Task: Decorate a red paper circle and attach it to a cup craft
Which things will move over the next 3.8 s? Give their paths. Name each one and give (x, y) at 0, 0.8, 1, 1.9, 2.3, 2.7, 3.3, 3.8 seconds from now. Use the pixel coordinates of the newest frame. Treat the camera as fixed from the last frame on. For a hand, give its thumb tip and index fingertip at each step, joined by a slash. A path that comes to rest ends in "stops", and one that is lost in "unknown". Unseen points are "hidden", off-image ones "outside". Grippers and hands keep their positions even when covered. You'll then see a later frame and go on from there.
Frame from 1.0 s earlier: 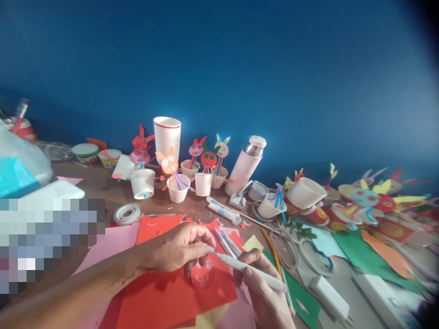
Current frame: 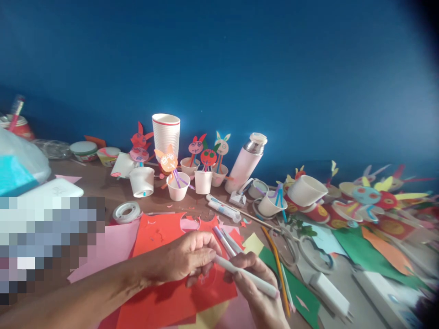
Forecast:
white marker with pink ends: (246, 276) (262, 243) (256, 241) (242, 233) stops
white marker with purple ends: (225, 243) (225, 243) (225, 243) (228, 247) (225, 250) (222, 265) (222, 277) (220, 275)
purple marker cap: (217, 231) (217, 231) (217, 231) (219, 234) (213, 243) (212, 263) (215, 276) (214, 273)
left hand: (225, 251)/(218, 261) (221, 257)/(212, 268) (213, 272)/(208, 282) (201, 242)/(196, 250) (207, 245)/(209, 241) (218, 268)/(204, 271) (222, 278)/(211, 287) (219, 278)/(205, 287)
right hand: (238, 271)/(234, 274) (252, 238)/(248, 236) (251, 236)/(244, 233) (230, 250)/(231, 256) (232, 249)/(230, 253) (226, 267)/(222, 267) (223, 286)/(213, 269) (225, 283)/(216, 276)

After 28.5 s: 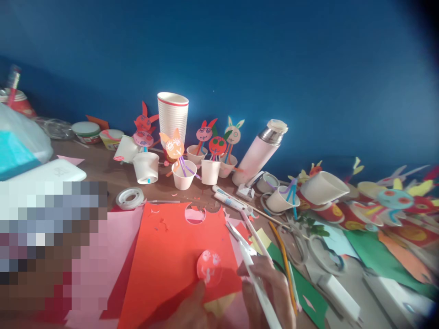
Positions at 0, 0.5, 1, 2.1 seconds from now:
white marker with purple ends: (259, 288) (267, 293) hidden (253, 274)
purple marker cap: hidden hidden (217, 240) (225, 251)

